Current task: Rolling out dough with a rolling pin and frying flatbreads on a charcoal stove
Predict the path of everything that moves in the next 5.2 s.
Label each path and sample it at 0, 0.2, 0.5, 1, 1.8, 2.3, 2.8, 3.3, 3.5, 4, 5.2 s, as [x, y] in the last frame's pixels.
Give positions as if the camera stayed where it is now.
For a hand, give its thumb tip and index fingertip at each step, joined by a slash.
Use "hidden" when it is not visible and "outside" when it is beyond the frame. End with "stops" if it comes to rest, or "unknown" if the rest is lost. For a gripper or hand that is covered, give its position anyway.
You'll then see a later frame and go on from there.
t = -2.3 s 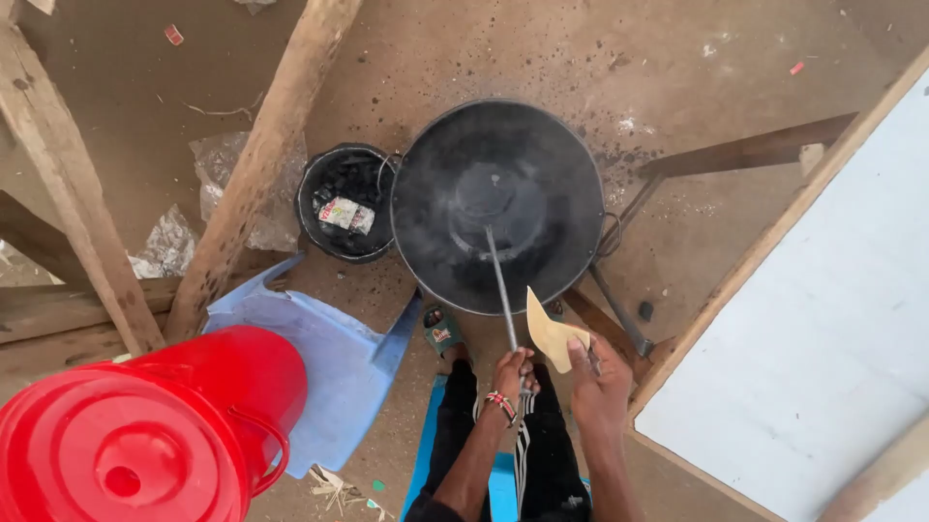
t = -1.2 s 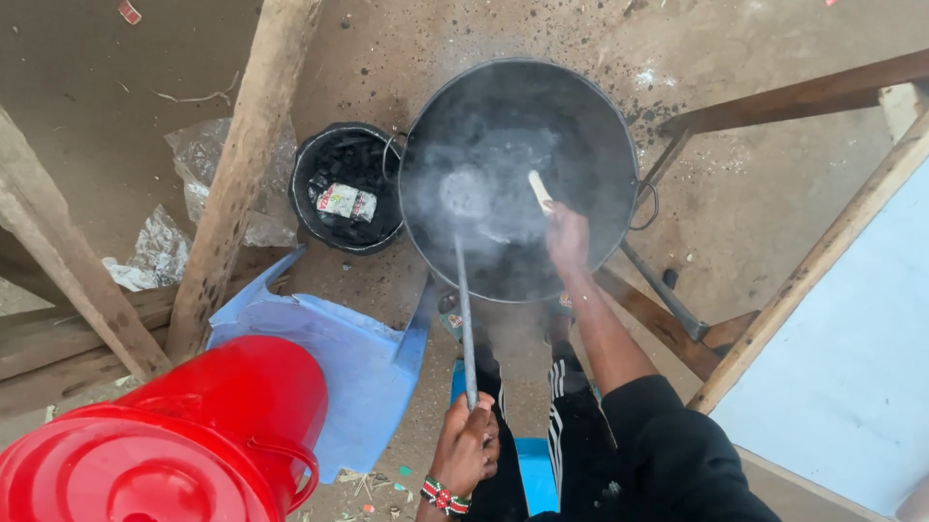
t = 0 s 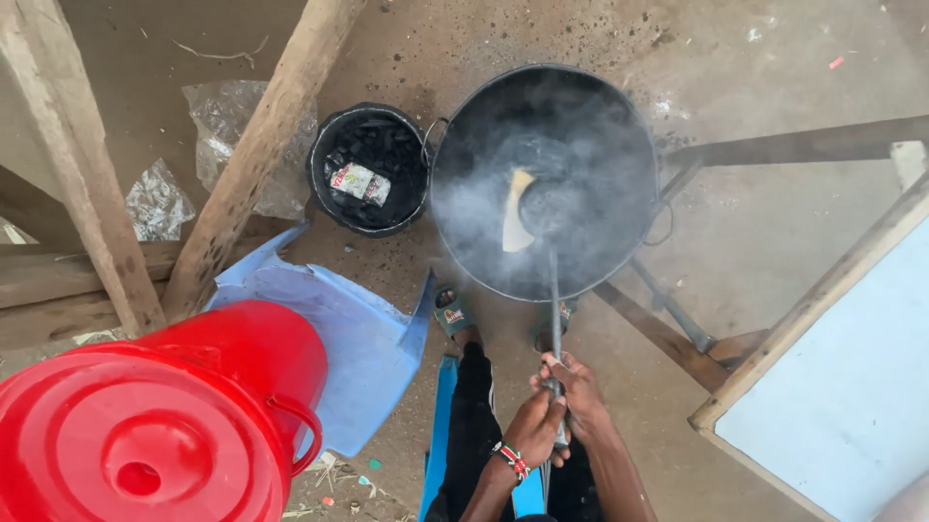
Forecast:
long-handled metal skimmer: [555, 297] [579, 289] [579, 266] [585, 257] [585, 244] [594, 242] [589, 249] [588, 250] [593, 246] [597, 253] [600, 256]
left hand: [564, 394]/[570, 407] [533, 386]/[526, 389] [437, 355]/[395, 339] [448, 363]/[405, 344] [439, 373]/[400, 346] [438, 375]/[402, 346] stops
right hand: [547, 359]/[548, 363] [574, 365]/[570, 372] [574, 341]/[575, 336] [579, 347]/[572, 342] [578, 334]/[573, 328] [584, 331]/[575, 324] [582, 333]/[576, 330] [581, 334]/[578, 332] [584, 336]/[577, 338] [588, 343]/[581, 343] [587, 348]/[580, 346]

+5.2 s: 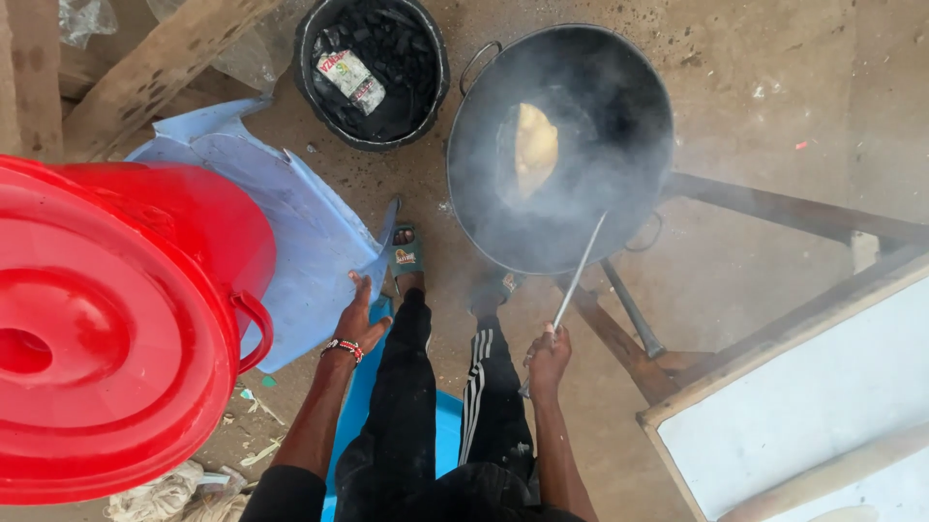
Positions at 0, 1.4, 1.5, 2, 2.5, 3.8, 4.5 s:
long-handled metal skimmer: [591, 246] [577, 233] [586, 231] [576, 234] [580, 237] [563, 253] [540, 247]
half-moon flatbread: [534, 148] [534, 148] [534, 148] [534, 148] [534, 148] [499, 154] [490, 153]
right hand: [549, 329]/[542, 324] [538, 320]/[533, 315] [542, 324]/[537, 317] [541, 314]/[535, 308] [545, 320]/[539, 313] [529, 344]/[523, 336] [514, 340]/[506, 333]

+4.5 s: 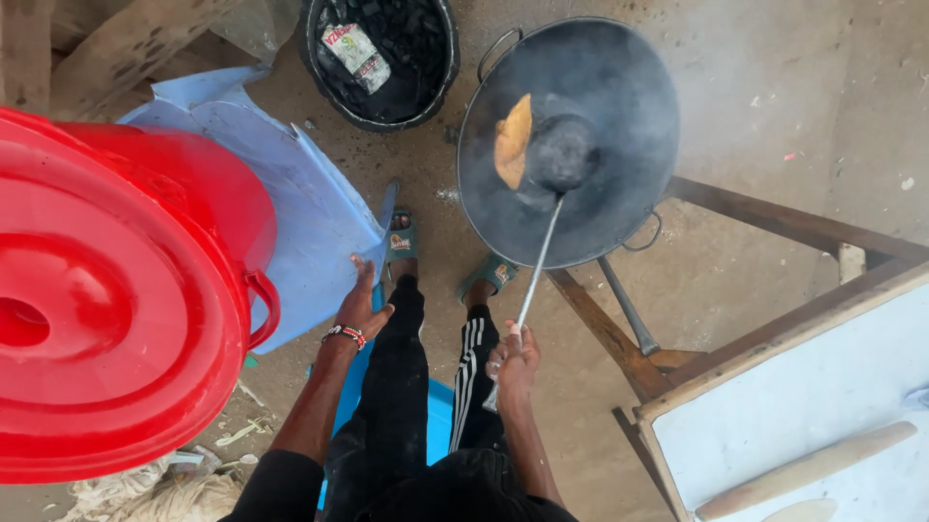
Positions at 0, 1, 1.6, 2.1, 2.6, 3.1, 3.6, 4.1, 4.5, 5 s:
long-handled metal skimmer: [547, 239] [549, 226] [539, 228] [537, 242] [566, 248] [530, 225] [574, 231] [555, 221] [532, 230] [527, 247]
half-moon flatbread: [512, 142] [541, 137] [541, 137] [541, 137] [541, 137] [541, 137] [541, 137] [522, 132] [490, 158] [486, 169]
left hand: [393, 309]/[371, 260] [396, 312]/[371, 261] [399, 308]/[369, 258] [402, 309]/[375, 268] [402, 309]/[383, 271] [400, 307]/[389, 276] [401, 308]/[391, 280] stops
right hand: [516, 330]/[508, 324] [512, 313]/[504, 309] [527, 302]/[518, 298] [528, 317]/[517, 313] [548, 320]/[536, 315] [527, 297]/[512, 293] [546, 301]/[537, 298] [522, 301]/[515, 298] [512, 331]/[501, 327] [512, 350]/[501, 342]

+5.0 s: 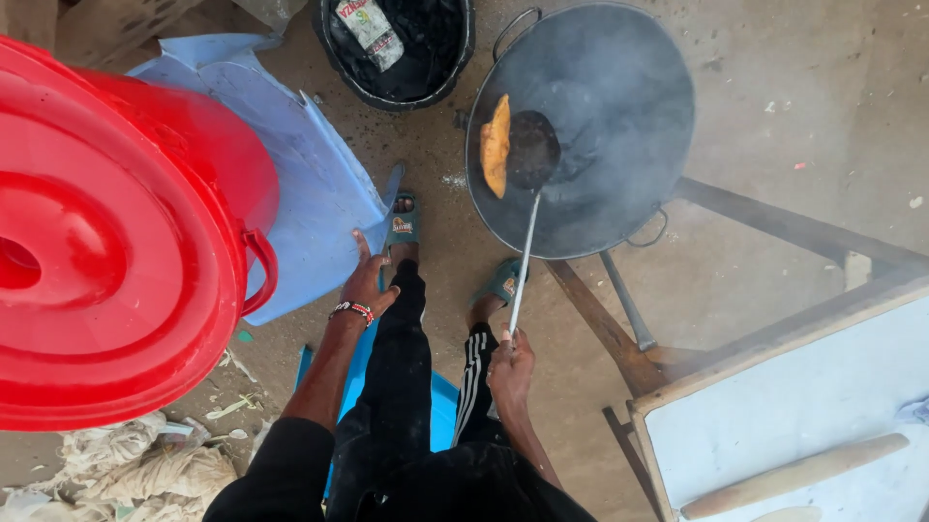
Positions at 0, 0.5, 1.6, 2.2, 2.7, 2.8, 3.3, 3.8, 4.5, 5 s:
long-handled metal skimmer: [530, 235] [532, 239] [549, 235] [553, 264] [551, 251] [552, 254] [541, 249] [586, 326] [581, 346] [379, 349]
half-moon flatbread: [495, 146] [490, 145] [507, 160] [530, 188] [523, 166] [526, 171] [518, 142] [590, 161] [498, 96] [63, 339]
round red bucket lid: [29, 249] [29, 249] [29, 249] [29, 249] [29, 249] [29, 249] [29, 249] [29, 249] outside outside
left hand: [398, 291]/[391, 265] [399, 292]/[390, 268] [440, 251]/[419, 216] [513, 233]/[509, 207] [430, 281]/[425, 261] [417, 287]/[409, 267] [197, 363]/[211, 340] [171, 340]/[197, 325] outside outside/[9, 433]
right hand: [508, 337]/[497, 329] [517, 346]/[512, 333] [541, 343]/[531, 337] [547, 358]/[531, 353] [545, 349]/[530, 340] [542, 342]/[528, 334] [541, 309]/[526, 307] [574, 410]/[549, 395] [611, 465]/[576, 436] [518, 488]/[478, 456]

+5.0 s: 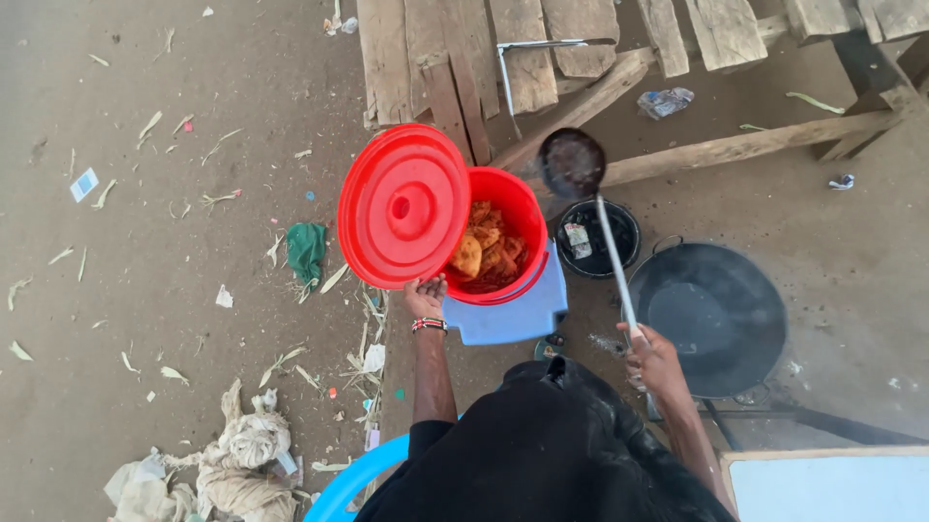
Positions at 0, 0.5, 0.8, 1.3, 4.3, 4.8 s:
long-handled metal skimmer: [611, 246] [673, 341] [656, 371] [665, 357] hidden hidden
round red bucket lid: [404, 207] [474, 238] [480, 233] stops
left hand: [417, 276]/[422, 281] [468, 298]/[477, 304] [468, 288]/[476, 302] [467, 318]/[467, 329] unknown
right hand: [638, 337]/[621, 327] [668, 385]/[654, 380] [641, 394]/[633, 383] [645, 370]/[636, 365] outside outside

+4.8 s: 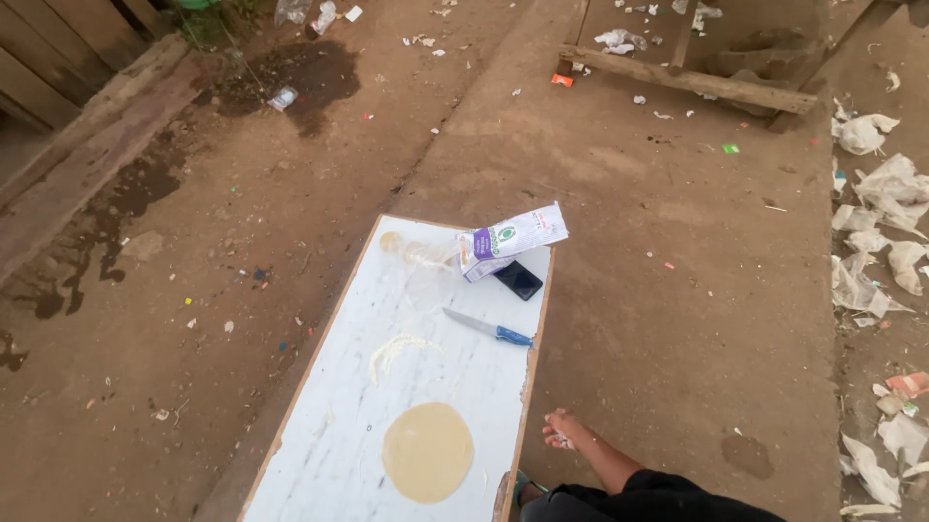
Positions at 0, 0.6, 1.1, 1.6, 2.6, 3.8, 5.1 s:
round rolled dough sheet: [428, 452] [428, 452] [428, 452] [427, 439] [422, 441] outside outside
right hand: [546, 415]/[546, 416] [519, 385]/[519, 381] [439, 407]/[437, 393] [442, 403]/[441, 389] [429, 409]/[431, 405] outside outside

